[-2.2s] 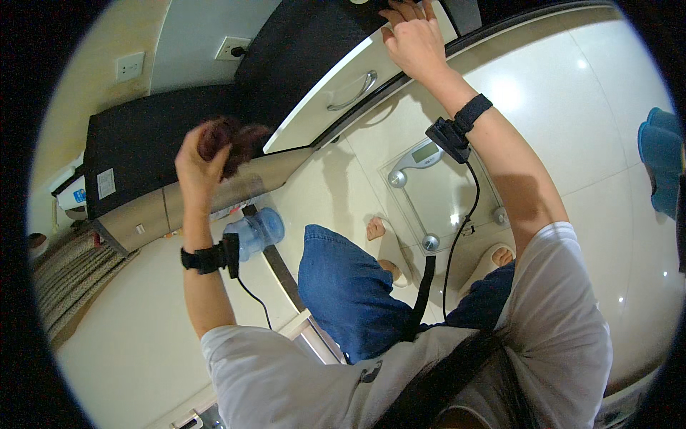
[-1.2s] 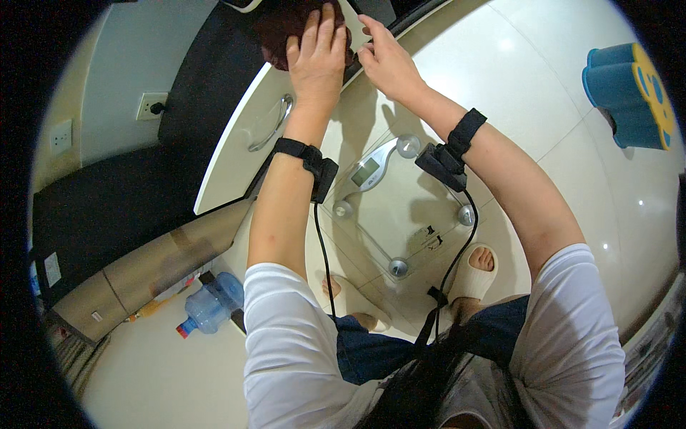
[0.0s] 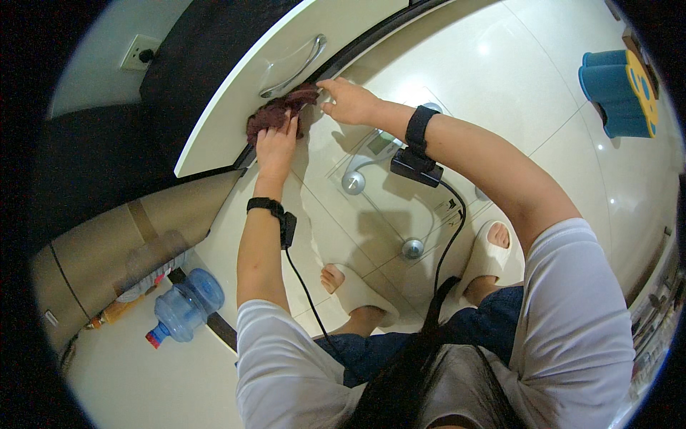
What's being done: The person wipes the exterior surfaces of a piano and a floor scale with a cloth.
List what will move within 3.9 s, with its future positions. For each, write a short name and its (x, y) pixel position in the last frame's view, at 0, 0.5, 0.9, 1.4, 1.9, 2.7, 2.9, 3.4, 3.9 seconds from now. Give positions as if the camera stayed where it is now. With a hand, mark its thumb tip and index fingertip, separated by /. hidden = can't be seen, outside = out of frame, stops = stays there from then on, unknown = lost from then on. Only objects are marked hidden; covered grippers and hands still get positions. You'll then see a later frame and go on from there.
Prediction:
maroon cloth: (277, 114) (233, 157) (293, 39) (264, 85) (240, 140) (358, 125) (391, 146) (426, 161) (444, 141)
left hand: (285, 137)/(293, 115) (247, 169)/(252, 152) (319, 58)/(328, 38) (270, 114)/(278, 94) (243, 168)/(248, 149) (346, 136)/(359, 110) (378, 157)/(393, 132) (430, 184)/(438, 163) (456, 168)/(459, 141)
right hand: (321, 105)/(319, 83) (316, 122)/(311, 108) (334, 71)/(334, 45) (292, 120)/(313, 69) (271, 150)/(266, 115) (409, 102)/(404, 92) (443, 116)/(442, 105) (466, 146)/(464, 136) (464, 155)/(461, 147)

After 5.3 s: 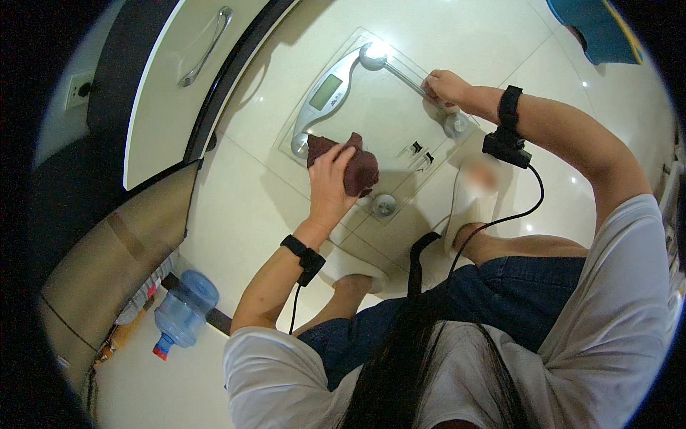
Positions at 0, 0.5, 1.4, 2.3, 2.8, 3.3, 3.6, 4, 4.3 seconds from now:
maroon cloth: (348, 164) (336, 163) (325, 156) (321, 146) (318, 147) (319, 144) (316, 144) (314, 140) (323, 145)
glass floor scale: (377, 129) (380, 130) (373, 127) (375, 120) stops
left hand: (361, 185)/(356, 151) (337, 170)/(301, 162) (329, 162)/(292, 149) (323, 153)/(286, 138) (320, 153)/(288, 135) (319, 149)/(284, 131) (319, 151)/(281, 133) (315, 151)/(284, 133) (360, 165)/(327, 126)
right hand: (424, 81)/(425, 91) (425, 77)/(424, 91) (422, 74)/(422, 84) (419, 64)/(417, 73) (425, 75)/(424, 75) (423, 62)/(421, 69) (425, 57)/(419, 67) (425, 71)/(427, 68) (448, 76)/(451, 68)

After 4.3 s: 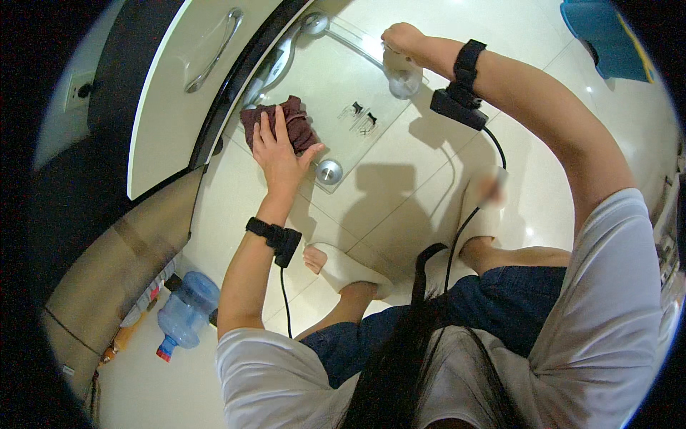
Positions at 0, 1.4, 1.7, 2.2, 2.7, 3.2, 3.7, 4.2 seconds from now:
maroon cloth: (280, 127) (383, 88) (396, 85) (342, 138) (261, 132) (330, 147) (384, 75) (373, 92)
left hand: (318, 141)/(279, 109) (395, 128)/(407, 94) (403, 121)/(421, 97) (345, 177)/(356, 149) (276, 156)/(262, 126) (336, 182)/(343, 149) (393, 113)/(407, 82) (379, 132)/(395, 103)
right hand: (389, 52)/(393, 45) (420, 60)/(413, 82) (426, 58)/(419, 84) (409, 90)/(407, 104) (397, 102)/(395, 111) (402, 94)/(403, 102) (413, 91)/(412, 98) (412, 92)/(408, 98)

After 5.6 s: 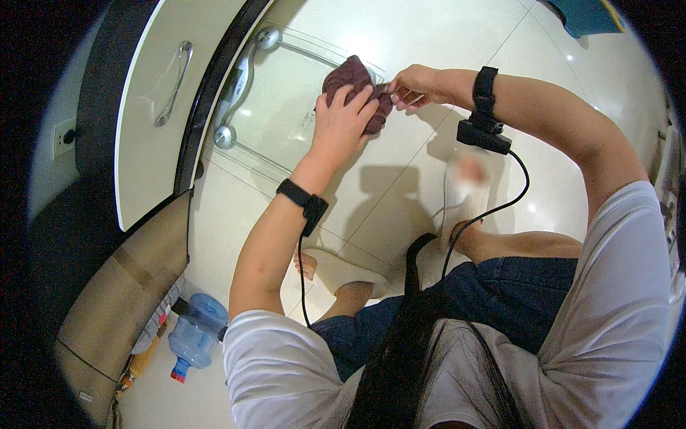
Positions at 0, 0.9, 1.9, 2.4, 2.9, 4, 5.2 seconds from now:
maroon cloth: (357, 92) (320, 161) (282, 186) (283, 185) (268, 186) (257, 196) (298, 184)
glass floor scale: (293, 109) (296, 105) (301, 101) (305, 99) (298, 92) (297, 92) (292, 94)
left hand: (363, 133)/(376, 102) (325, 198)/(326, 168) (263, 174)/(273, 170) (266, 172)/(275, 165) (249, 175)/(257, 165) (240, 191)/(239, 175) (317, 185)/(294, 182)
right hand: (393, 85)/(390, 91) (367, 91)/(368, 102) (371, 45)/(369, 51) (374, 38)/(380, 54) (368, 35)/(376, 42) (371, 42)/(378, 37) (381, 87)/(381, 98)

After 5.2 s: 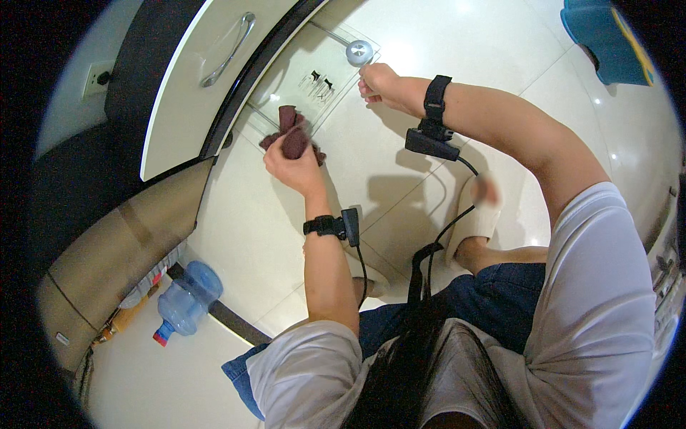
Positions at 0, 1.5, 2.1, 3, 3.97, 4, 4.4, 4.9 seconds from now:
maroon cloth: (293, 137) (310, 127) (306, 119) (294, 104) (283, 92) (284, 91) (285, 84) (247, 128)
glass floor scale: (294, 73) (292, 63) (285, 58) (289, 58) (286, 59) (287, 59) (290, 53) (283, 70)
left hand: (308, 141)/(289, 134) (289, 116)/(301, 109) (284, 107)/(295, 101) (272, 96)/(283, 89) (263, 84)/(274, 75) (262, 84)/(273, 75) (265, 78)/(273, 69) (237, 118)/(228, 128)
right hand: (360, 71)/(360, 78) (339, 58)/(338, 65) (331, 50)/(330, 57) (319, 41)/(319, 48) (309, 31)/(305, 38) (307, 32)/(304, 38) (309, 24)/(301, 30) (305, 40)/(304, 44)

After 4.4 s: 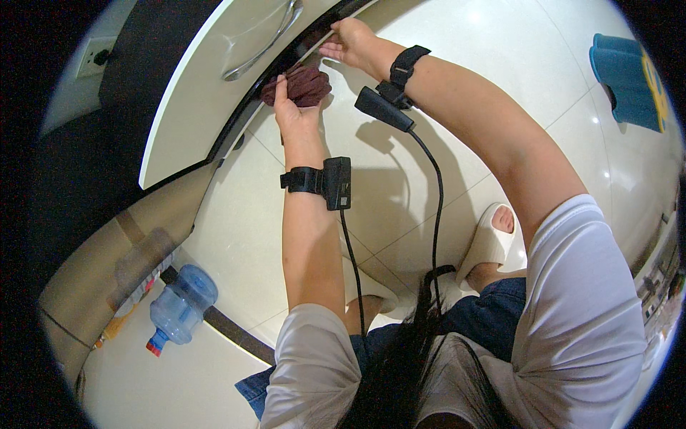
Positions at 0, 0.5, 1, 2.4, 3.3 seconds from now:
maroon cloth: (299, 86) (257, 132) (286, 76) (345, 29) hidden
glass floor scale: (308, 53) (299, 71) hidden hidden hidden
left hand: (278, 77)/(287, 69) (247, 121)/(235, 131) (303, 57)/(275, 81) (307, 10)/(329, 9) unknown
right hand: (331, 24)/(321, 29) (326, 41)/(324, 44) (373, 25)/(369, 23) outside/(321, 8) unknown

